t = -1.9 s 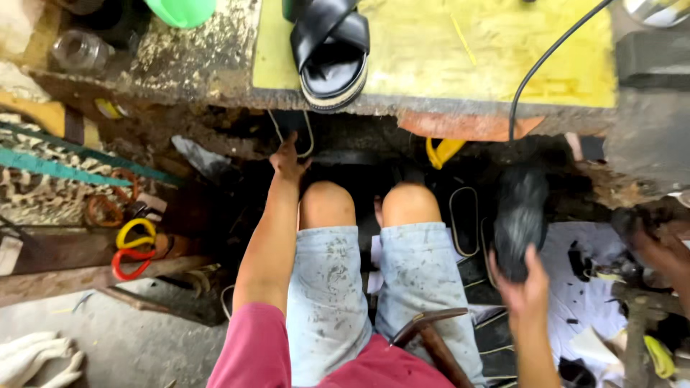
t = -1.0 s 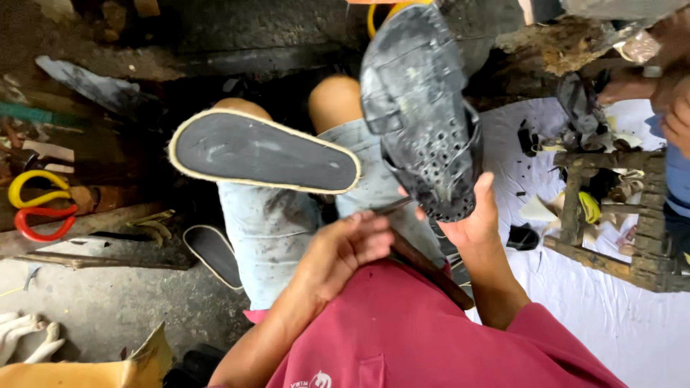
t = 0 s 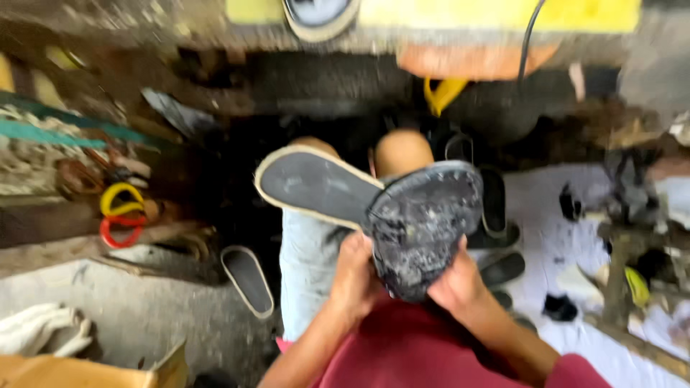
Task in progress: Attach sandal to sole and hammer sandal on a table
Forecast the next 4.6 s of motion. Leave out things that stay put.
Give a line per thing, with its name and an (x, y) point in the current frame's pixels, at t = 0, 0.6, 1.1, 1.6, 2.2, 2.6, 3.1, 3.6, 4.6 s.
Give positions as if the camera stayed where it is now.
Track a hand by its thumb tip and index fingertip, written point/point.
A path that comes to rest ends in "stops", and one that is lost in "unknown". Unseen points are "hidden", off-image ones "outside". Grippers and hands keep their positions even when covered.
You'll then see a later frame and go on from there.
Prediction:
black cross-strap sandal upper: (423, 226) (352, 251) (371, 261) (470, 222) (415, 263) (414, 268) (408, 264) (408, 265) (409, 259)
black sole with jute trim: (323, 189) (323, 189) (323, 189) (318, 202) (346, 221) (361, 226) (356, 221) (360, 223) (370, 218)
left hand: (379, 233)/(387, 231) (381, 296)/(365, 251) (379, 317)/(389, 275) (296, 195)/(259, 173) (325, 241)/(336, 209) (329, 248)/(338, 214) (326, 250)/(334, 213) (331, 252)/(339, 216) (337, 252)/(338, 212)
right hand: (461, 232)/(415, 220) (410, 296)/(411, 290) (394, 324)/(400, 244) (433, 284)/(476, 257) (410, 323)/(449, 290) (408, 325)/(442, 293) (403, 324)/(441, 294) (405, 322)/(441, 294) (412, 310)/(442, 271)

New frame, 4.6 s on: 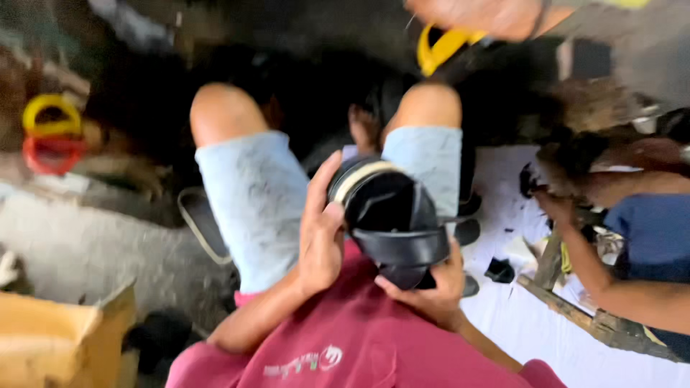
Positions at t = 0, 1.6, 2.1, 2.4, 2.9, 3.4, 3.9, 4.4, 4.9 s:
black cross-strap sandal upper: (395, 226) (437, 216) (428, 189) (427, 205) (391, 231) (385, 245) (382, 227) (408, 223) (382, 238)
black sole with jute trim: (361, 181) (391, 155) (387, 129) (389, 152) (367, 185) (361, 204) (358, 192) (359, 199) (355, 197)
left hand: (328, 214)/(330, 171) (391, 183)/(368, 148) (411, 155)/(374, 117) (412, 178)/(373, 145) (360, 205)/(331, 167) (304, 242)/(300, 189) (335, 247)/(371, 141) (316, 196)/(375, 155) (325, 163)/(383, 162)

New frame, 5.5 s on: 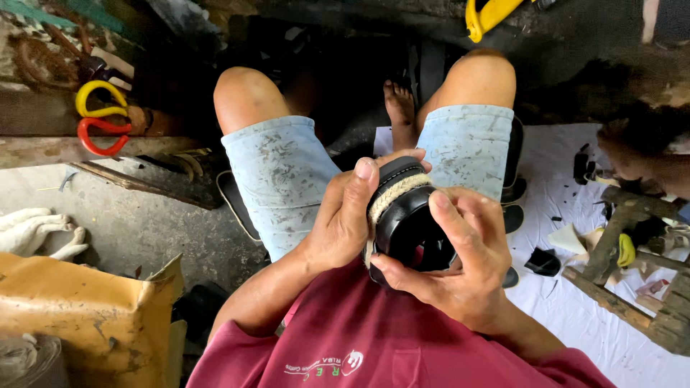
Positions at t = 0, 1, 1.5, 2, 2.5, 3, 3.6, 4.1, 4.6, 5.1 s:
black cross-strap sandal upper: (415, 232) (480, 193) (397, 232) (420, 239) (425, 237) (419, 234) (403, 241) (405, 257) (436, 207) (435, 207)
black sole with jute trim: (396, 189) (444, 179) (394, 202) (418, 206) (428, 203) (417, 208) (402, 212) (396, 230) (440, 179) (458, 175)
left hand: (365, 162)/(421, 163) (337, 182)/(427, 126) (398, 254)/(379, 176) (412, 264)/(405, 182) (392, 222)/(408, 190) (408, 254)/(385, 199) (374, 282)/(356, 224) (395, 280)/(375, 216) (426, 235)/(410, 162) (457, 175)/(445, 172)
right hand: (377, 255)/(440, 199) (459, 218)/(520, 121) (414, 237)/(426, 211) (449, 234)/(447, 219) (445, 231)/(440, 217) (439, 249)/(446, 208) (432, 255)/(446, 220) (402, 256)/(399, 198) (479, 196)/(508, 170) (484, 196)/(476, 184)

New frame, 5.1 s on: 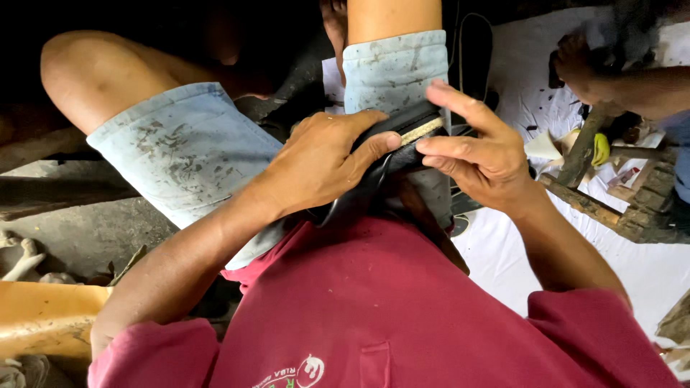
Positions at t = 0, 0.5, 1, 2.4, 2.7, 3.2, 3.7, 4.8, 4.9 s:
black cross-strap sandal upper: (377, 178) (390, 172) (392, 160) (281, 200) (289, 205) (280, 203) (277, 206) (385, 209) (387, 207)
black sole with jute trim: (399, 131) (406, 133) (389, 136) (276, 173) (280, 176) (269, 176) (277, 175) (388, 155) (391, 153)
left hand: (394, 137)/(386, 127) (396, 126)/(377, 151) (402, 167)/(378, 146) (219, 218)/(233, 174) (223, 202)/(244, 179) (274, 216)/(230, 176) (270, 227)/(232, 177) (409, 184)/(389, 144) (411, 181)/(386, 141)
right hand: (433, 153)/(422, 140) (427, 153)/(415, 149) (414, 151)/(420, 125) (288, 210)/(276, 207) (286, 200)/(274, 211) (284, 188)/(269, 201) (278, 210)/(267, 159) (429, 161)/(435, 152) (430, 159)/(434, 151)

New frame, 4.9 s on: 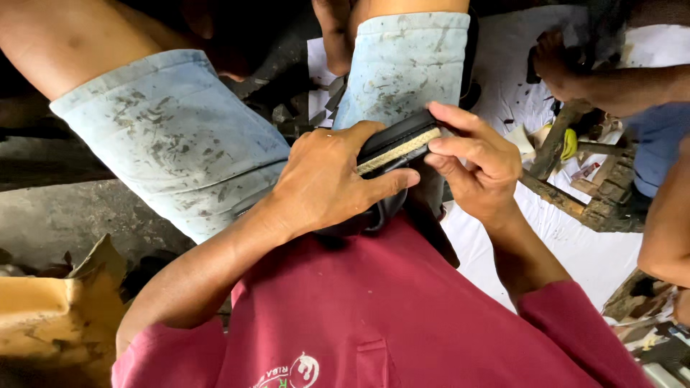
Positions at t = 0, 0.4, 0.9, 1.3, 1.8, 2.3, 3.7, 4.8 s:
black cross-strap sandal upper: (384, 203) (385, 193) (319, 248) (310, 244) (276, 249) (261, 247) (334, 185) (330, 179)
black sole with jute trim: (390, 147) (390, 161) (299, 202) (282, 215) (263, 217) (256, 212) (320, 148) (332, 132)
left hand: (412, 177)/(384, 133) (400, 182)/(381, 139) (275, 286)/(242, 179) (279, 258)/(234, 206) (244, 258)/(230, 206) (224, 227)/(231, 203) (254, 221)/(249, 163) (282, 168)/(277, 128)
right hand: (430, 154)/(434, 146) (423, 165)/(436, 113) (370, 238)/(338, 129) (322, 257)/(318, 162) (293, 242)/(293, 222) (278, 241)/(277, 232) (399, 130)/(405, 72) (363, 172)/(347, 144)

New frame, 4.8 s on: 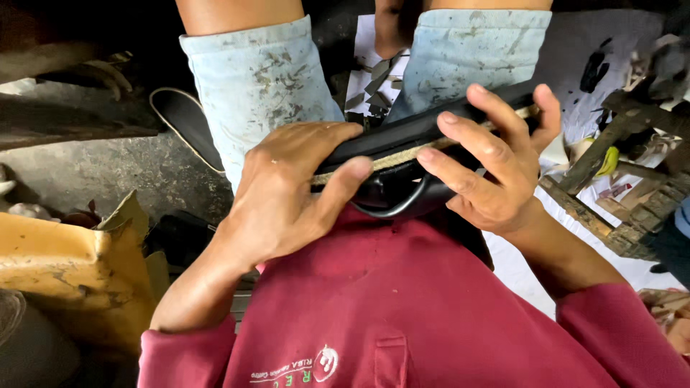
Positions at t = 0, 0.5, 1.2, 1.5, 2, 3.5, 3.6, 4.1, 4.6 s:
black cross-strap sandal upper: (404, 189) (405, 192) (397, 190) (398, 191) (404, 186) (365, 99) (432, 100) (393, 166) (398, 177)
black sole with jute trim: (415, 140) (416, 143) (399, 142) (402, 141) (400, 130) (347, 17) (360, 58) (388, 128) (397, 137)
left hand: (364, 173)/(360, 128) (382, 155)/(376, 134) (380, 183)/(370, 131) (385, 179)/(368, 125) (375, 185)/(374, 150) (392, 213)/(349, 145) (346, 204)/(302, 121) (331, 166)/(312, 127) (345, 172)/(320, 130)
right hand: (438, 184)/(422, 151) (445, 200)/(412, 168) (444, 170)/(411, 164) (406, 167)/(416, 155) (415, 153)/(433, 120) (477, 231)/(487, 126) (543, 233)/(586, 97) (452, 113)/(473, 70) (458, 124)/(498, 80)

